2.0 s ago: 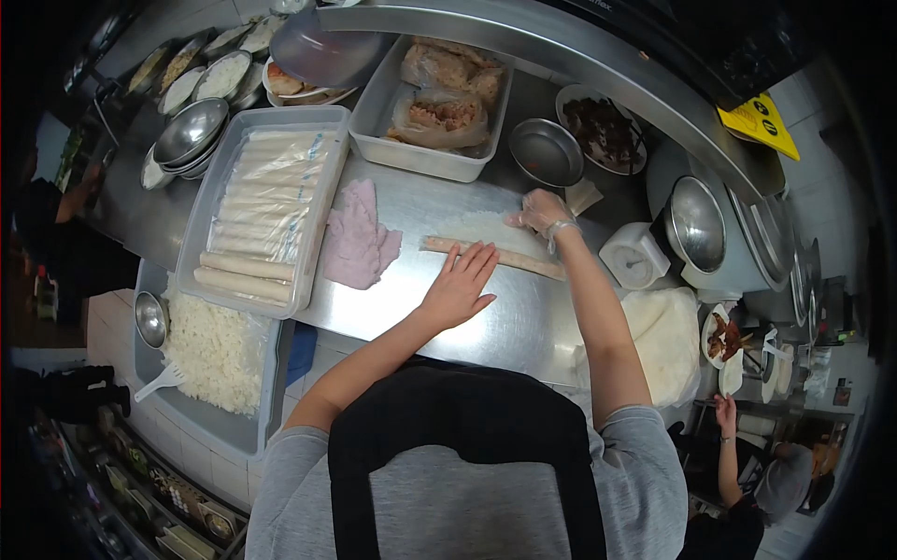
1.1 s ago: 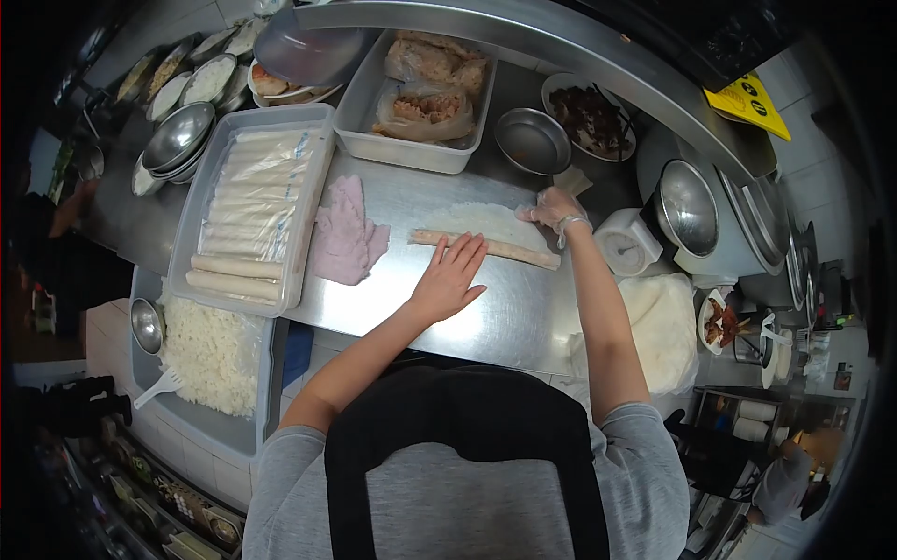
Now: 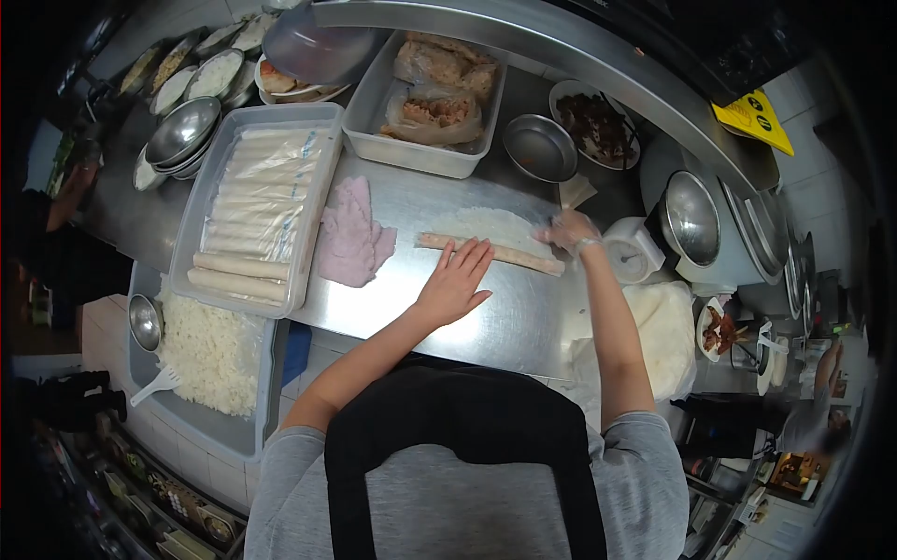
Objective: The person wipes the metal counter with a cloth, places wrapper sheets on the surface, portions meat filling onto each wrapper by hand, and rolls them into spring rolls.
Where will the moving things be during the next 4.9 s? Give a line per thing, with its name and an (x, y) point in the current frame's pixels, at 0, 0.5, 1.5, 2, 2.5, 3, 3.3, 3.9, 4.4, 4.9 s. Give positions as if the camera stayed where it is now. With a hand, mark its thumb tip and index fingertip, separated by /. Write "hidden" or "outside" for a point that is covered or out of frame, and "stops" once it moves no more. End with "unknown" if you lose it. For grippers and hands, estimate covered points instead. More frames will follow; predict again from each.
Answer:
right hand: (534, 234)/(558, 236) (541, 245)/(566, 240) (470, 221)/(493, 208) (440, 228)/(452, 207) (525, 162)/(543, 158) (538, 159)/(557, 145) (548, 144)/(567, 146) (446, 227)/(460, 210) (499, 237)/(512, 217) (518, 246)/(527, 240)

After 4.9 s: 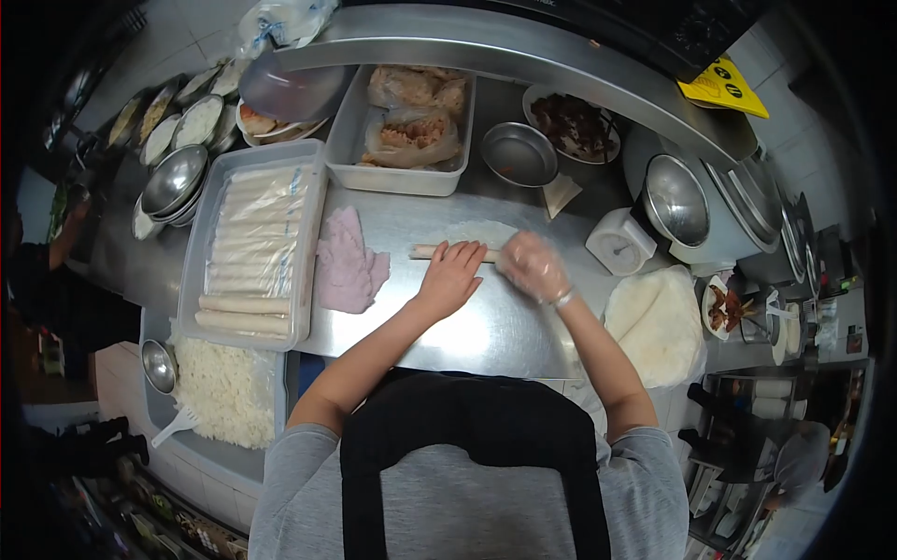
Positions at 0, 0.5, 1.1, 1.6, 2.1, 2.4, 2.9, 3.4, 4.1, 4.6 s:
long filled spring roll: (486, 255) (487, 240) (486, 220) (487, 227) (482, 237) (478, 287) (488, 240) (506, 273) (500, 284) (519, 238)
left hand: (479, 278)/(483, 243) (483, 265)/(490, 234) (483, 229)/(489, 206) (471, 228)/(487, 215) (472, 235)/(478, 225) (464, 286)/(475, 276) (545, 252)/(542, 234) (545, 232)/(548, 230) (553, 236)/(549, 248) (556, 216)/(540, 126)
right hand: (508, 255)/(516, 247) (504, 245)/(503, 238) (503, 215)/(502, 209) (505, 226)/(502, 216) (500, 238)/(496, 233) (502, 289)/(499, 278) (592, 276)/(598, 261) (523, 285)/(525, 245) (552, 262)/(540, 222) (506, 256)/(498, 230)

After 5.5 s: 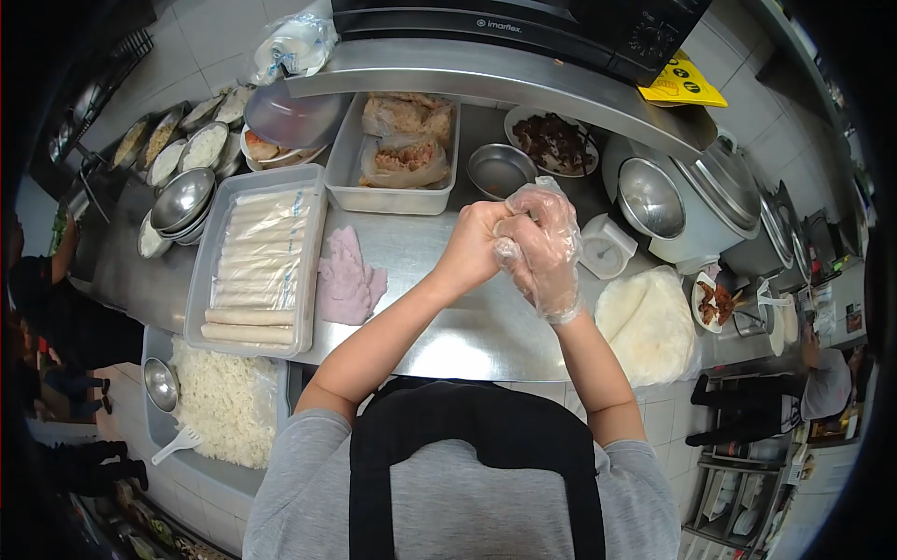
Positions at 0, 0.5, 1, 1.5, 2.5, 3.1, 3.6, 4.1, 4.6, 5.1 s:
long filled spring roll: (499, 255) (492, 255) (484, 260) (477, 262) (459, 278) (462, 265) (460, 277) (470, 258) (460, 264) (451, 289)
left hand: (532, 237)/(536, 231) (538, 254)/(534, 249) (539, 251)/(547, 242) (528, 234)/(535, 226) (494, 261)/(491, 253) (486, 240)/(479, 236) (500, 250)/(493, 260) (503, 210)/(496, 167) (493, 236)/(482, 237) (491, 258)/(490, 254)
right hand: (496, 241)/(502, 222) (498, 261)/(499, 230) (500, 269)/(500, 234) (485, 266)/(488, 214) (490, 242)/(481, 216) (465, 263)/(466, 234) (486, 260)/(478, 238) (471, 276)/(454, 265) (475, 271)/(467, 239) (485, 278)/(471, 254)

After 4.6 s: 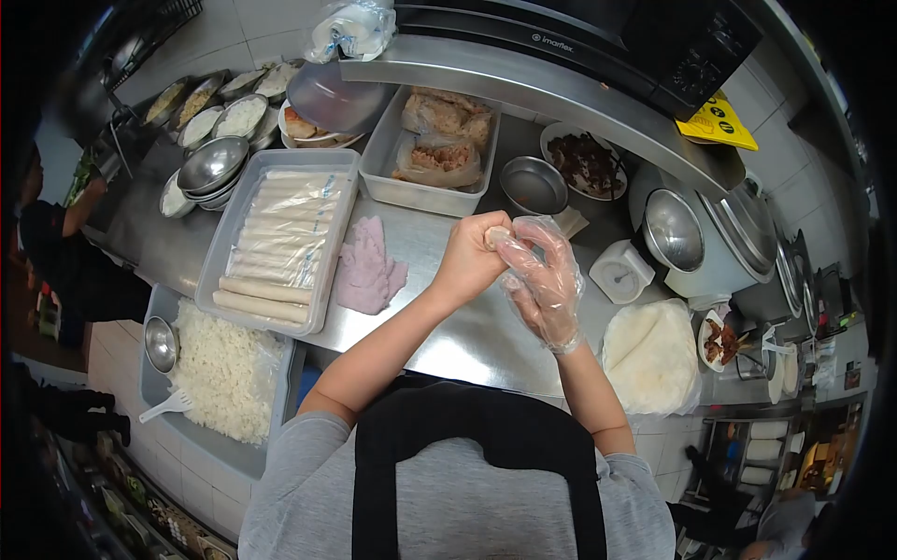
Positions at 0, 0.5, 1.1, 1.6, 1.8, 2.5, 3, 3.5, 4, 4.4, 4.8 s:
long filled spring roll: (489, 266) (479, 289) (470, 309) (351, 308) (320, 320) (263, 279) stops
left hand: (523, 244)/(512, 244) (519, 265)/(518, 262) (494, 280)/(492, 280) (257, 282)/(300, 244) (261, 318)/(320, 311) (253, 273)/(256, 270) (262, 309)/(266, 305) (238, 261)/(242, 257) (243, 279)/(244, 270) (321, 305)/(326, 279) (580, 387)/(592, 367)
right hand: (503, 275)/(500, 243) (515, 283)/(503, 259) (470, 323)/(461, 282) (408, 332)/(391, 307) (373, 280)/(362, 267) (284, 281)/(286, 268) (285, 285)/(290, 273) (280, 287)/(280, 275) (319, 253)/(322, 244) (618, 333)/(626, 326) (633, 346)/(647, 351)

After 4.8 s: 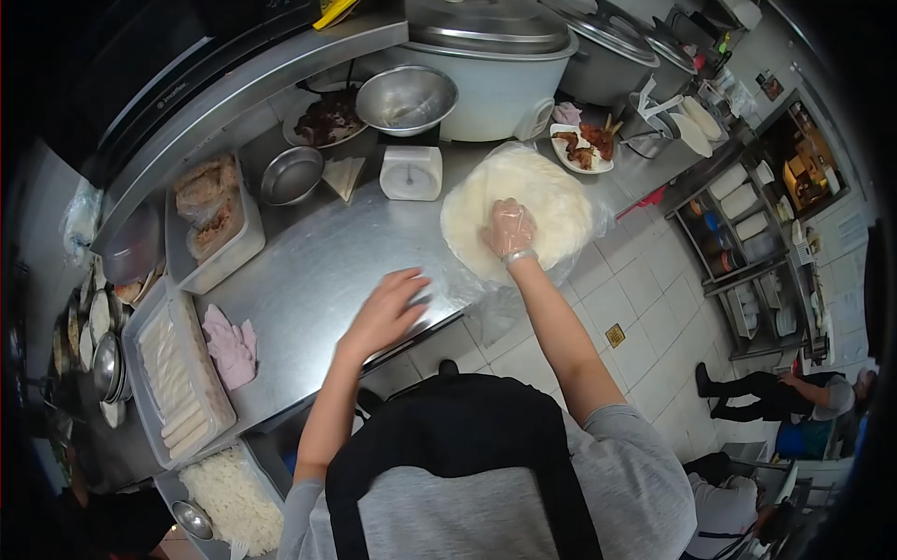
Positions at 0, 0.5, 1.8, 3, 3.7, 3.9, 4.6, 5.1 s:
thin round wrapper sheet: (516, 213) (617, 248) (312, 307) (337, 289) stops
left hand: (423, 305)/(424, 278) (473, 276)/(472, 256) (286, 317)/(300, 310) (288, 332)/(291, 323) (257, 323)/(255, 307) (234, 316)/(229, 301) (195, 254)/(174, 255) (199, 254)/(175, 256)
right hand: (478, 220)/(498, 213) (640, 226)/(632, 208) (311, 322)/(306, 304) (387, 266)/(390, 250) (331, 239)/(331, 227) (239, 234)/(242, 227) (243, 178)/(243, 171) (221, 204)/(223, 206)

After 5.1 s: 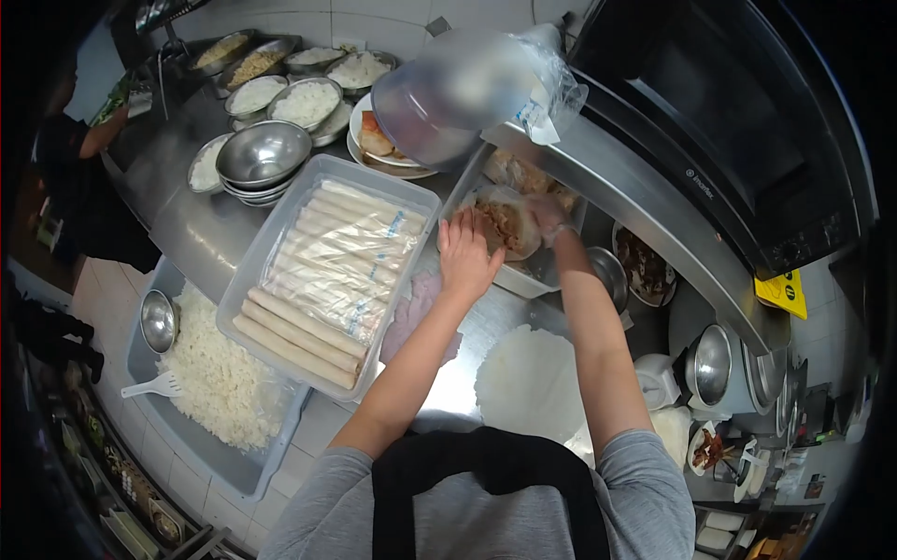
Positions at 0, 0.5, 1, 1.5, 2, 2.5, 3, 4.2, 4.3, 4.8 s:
handful of meat filling: hidden hidden hidden (520, 224) (579, 241) (722, 366) (697, 379) stops
left hand: (501, 245)/(477, 210) (499, 247)/(475, 211) (500, 248)/(476, 213) (500, 247)/(480, 215) (499, 248)/(477, 227) (497, 243)/(482, 217) (494, 241)/(481, 215) (498, 244)/(472, 228) (498, 245)/(473, 231) (497, 247)/(483, 223)
right hand: (523, 204)/(520, 204) (512, 236)/(502, 204) (509, 232)/(502, 207) (525, 227)/(518, 212) (590, 230)/(584, 215) (714, 367)/(727, 358) (698, 377)/(701, 363) (569, 242)/(569, 236) (536, 219)/(533, 211) (482, 209)/(477, 190)

